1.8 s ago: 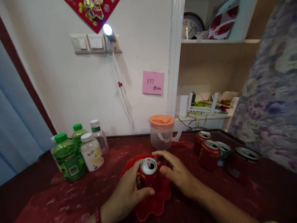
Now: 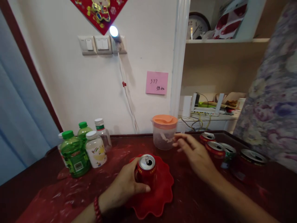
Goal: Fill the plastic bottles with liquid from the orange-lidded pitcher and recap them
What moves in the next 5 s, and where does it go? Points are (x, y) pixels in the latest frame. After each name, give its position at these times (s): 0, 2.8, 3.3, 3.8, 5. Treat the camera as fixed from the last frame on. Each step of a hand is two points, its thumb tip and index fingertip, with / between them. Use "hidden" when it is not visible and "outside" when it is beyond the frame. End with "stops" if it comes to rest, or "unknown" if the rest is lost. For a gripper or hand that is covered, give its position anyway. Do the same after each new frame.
red drink can: (147, 171) (236, 167) stops
white-capped bottle with white and yellow label: (96, 150) (96, 150) (96, 150) (96, 150) (138, 140)
left hand: (152, 191)/(151, 159) (156, 179)/(159, 165) (149, 138)/(146, 129) (85, 111)/(84, 108) (136, 145)/(140, 135)

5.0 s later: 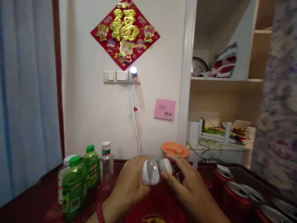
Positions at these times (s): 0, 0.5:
white-capped bottle with white and yellow label: (149, 172) (147, 179)
left hand: (149, 180)/(155, 167) (145, 187)/(152, 170)
right hand: (163, 171)/(161, 161) (164, 186)/(162, 166)

